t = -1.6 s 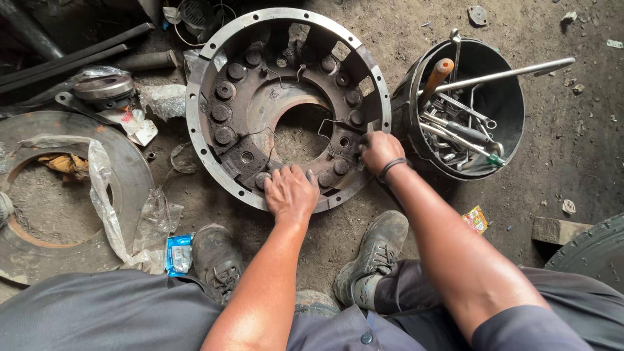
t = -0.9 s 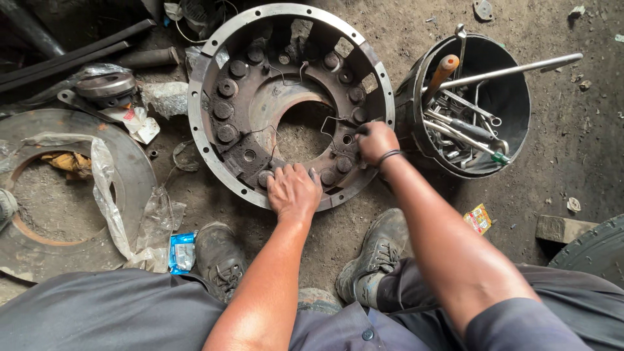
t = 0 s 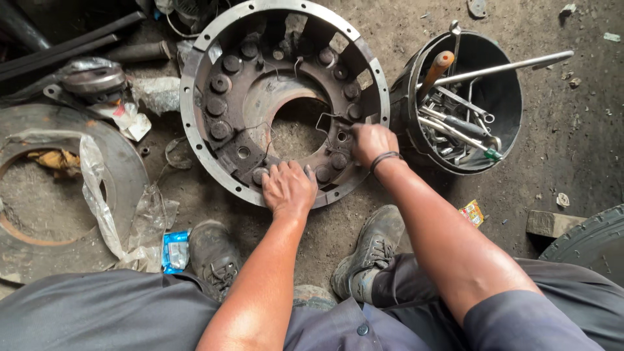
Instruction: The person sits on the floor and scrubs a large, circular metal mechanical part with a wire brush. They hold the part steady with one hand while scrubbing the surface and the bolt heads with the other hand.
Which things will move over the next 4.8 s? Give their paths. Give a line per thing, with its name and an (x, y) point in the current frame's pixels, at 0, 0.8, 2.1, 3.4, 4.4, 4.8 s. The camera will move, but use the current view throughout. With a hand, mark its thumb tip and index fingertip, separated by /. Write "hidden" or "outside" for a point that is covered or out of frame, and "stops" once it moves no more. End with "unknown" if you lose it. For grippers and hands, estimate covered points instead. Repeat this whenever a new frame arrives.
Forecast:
small flat metal scrubbing tool: (345, 128) (351, 146) (356, 141) (352, 124) hidden hidden
right hand: (355, 140)/(350, 134) (357, 151)/(351, 149) (365, 149)/(367, 149) (372, 139)/(365, 137) (356, 136)/(358, 137) (352, 144)/(351, 142)

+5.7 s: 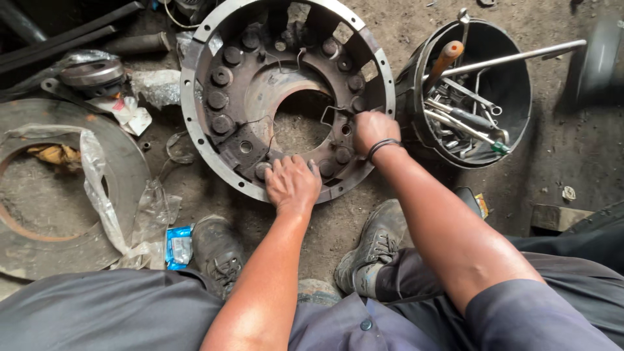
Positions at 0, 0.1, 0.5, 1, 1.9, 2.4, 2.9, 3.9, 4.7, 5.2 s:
small flat metal scrubbing tool: (346, 113) (338, 128) (356, 121) (351, 114) (377, 141) (364, 155) (350, 169) hidden (358, 163) (357, 157)
right hand: (358, 129)/(357, 128) (352, 135)/(344, 131) (367, 130)/(369, 135) (370, 126)/(369, 127) (389, 141)/(383, 138) (386, 146)/(386, 142) (357, 173)/(352, 165) (359, 165)/(363, 160) (363, 167)/(364, 162) (360, 170)/(358, 166)

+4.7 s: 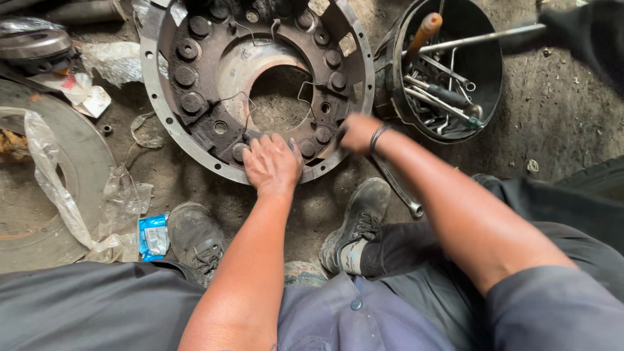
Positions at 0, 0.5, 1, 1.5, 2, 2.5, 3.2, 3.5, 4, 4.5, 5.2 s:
large circular metal clutch housing: (257, 71) (258, 71) (258, 70) (258, 70) (268, 72) (272, 75) (266, 75) (268, 63) (276, 69) (264, 76) (261, 71)
small flat metal scrubbing tool: (336, 140) (335, 134) (339, 147) (351, 132) (362, 118) (367, 105) (345, 114) (338, 127) (343, 135) (348, 144) (349, 123)
left hand: (293, 143)/(276, 145) (294, 143)/(277, 144) (292, 140)/(277, 146) (292, 140)/(277, 145) (305, 140)/(287, 146) (346, 147)/(329, 136) (217, 155)/(193, 157) (194, 132)/(169, 122) (265, 112)/(238, 81) (295, 149)/(283, 136) (299, 145)/(281, 144)
right hand: (342, 144)/(342, 139) (339, 146)/(337, 143) (350, 147)/(338, 147) (362, 101)/(367, 101) (367, 123)/(364, 115) (381, 117)/(379, 112) (352, 126)/(354, 117) (342, 140)/(349, 129) (353, 122)/(353, 126) (359, 147)/(355, 144) (367, 127)/(357, 116)

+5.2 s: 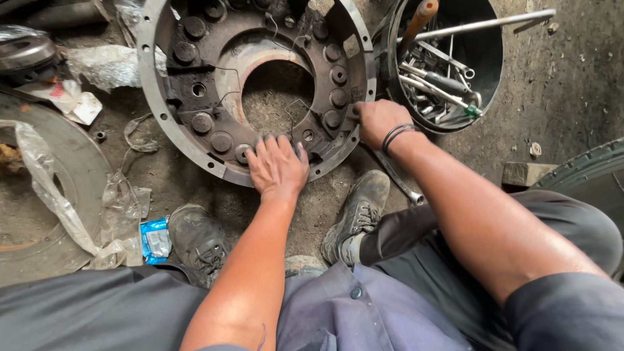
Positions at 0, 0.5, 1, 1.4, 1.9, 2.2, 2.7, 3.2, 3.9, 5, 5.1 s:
small flat metal scrubbing tool: (349, 120) (356, 105) (349, 108) (344, 110) hidden hidden hidden hidden hidden (337, 104) (339, 106)
right hand: (368, 123)/(357, 112) (364, 117)/(364, 111) (355, 109)/(360, 102) (354, 120)/(354, 116) (358, 110)/(362, 107) (359, 111)/(358, 108) (360, 103)/(363, 101) (355, 106)/(359, 100) (354, 103)/(358, 95) (349, 119)/(350, 113) (348, 122)/(353, 113)

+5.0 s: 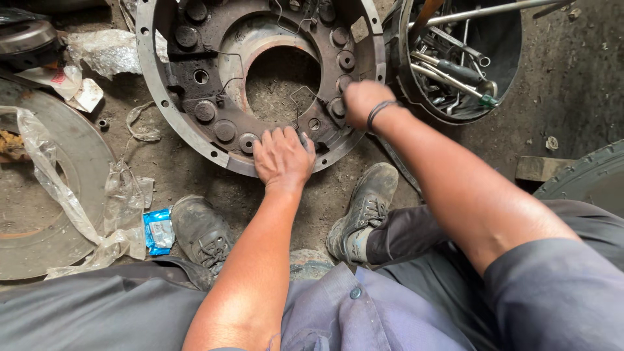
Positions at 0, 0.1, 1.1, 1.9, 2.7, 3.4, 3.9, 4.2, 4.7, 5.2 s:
large circular metal clutch housing: (260, 57) (261, 57) (261, 56) (260, 59) (257, 56) (259, 58) (262, 60) (262, 60) (268, 56) (273, 51)
small flat metal scrubbing tool: (344, 94) (346, 96) hidden (372, 80) (354, 108) (355, 114) (366, 78) (357, 85) (342, 98) (327, 111)
right hand: (356, 109)/(358, 104) (355, 112)/(361, 103) (364, 110)/(364, 104) (379, 96)/(371, 90) (371, 120)/(361, 111) (370, 121)/(358, 113) (382, 101)/(372, 96) (372, 108)/(375, 103) (362, 127)/(363, 125) (339, 132)/(334, 120)

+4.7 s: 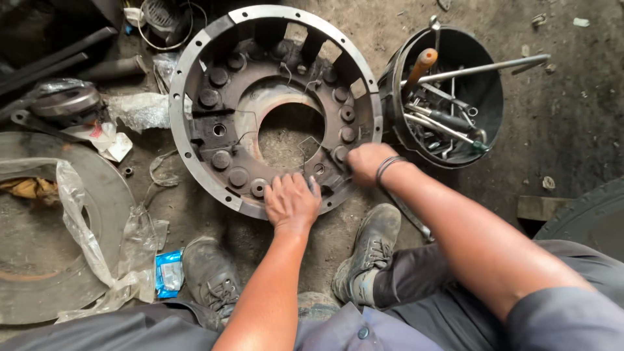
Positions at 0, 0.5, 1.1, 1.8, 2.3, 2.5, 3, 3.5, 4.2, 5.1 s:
small flat metal scrubbing tool: (341, 146) (328, 158) (329, 157) (328, 162) (333, 160) (332, 159) (318, 167) (364, 143) (360, 142) hidden
left hand: (311, 178)/(299, 184) (315, 176)/(300, 181) (321, 194)/(322, 191) (292, 175)/(271, 174) (221, 172)/(175, 171) (217, 178)/(173, 174) (197, 146)/(159, 124) (331, 185)/(327, 185) (305, 164)/(280, 137) (294, 166)/(269, 146)
right hand: (361, 171)/(361, 169) (340, 176)/(335, 165) (344, 171)/(341, 162) (337, 166)/(335, 158) (342, 163)/(339, 151) (342, 163)/(340, 153) (332, 167)/(331, 162) (375, 148)/(373, 141) (376, 144)/(376, 139) (360, 140)/(368, 134)

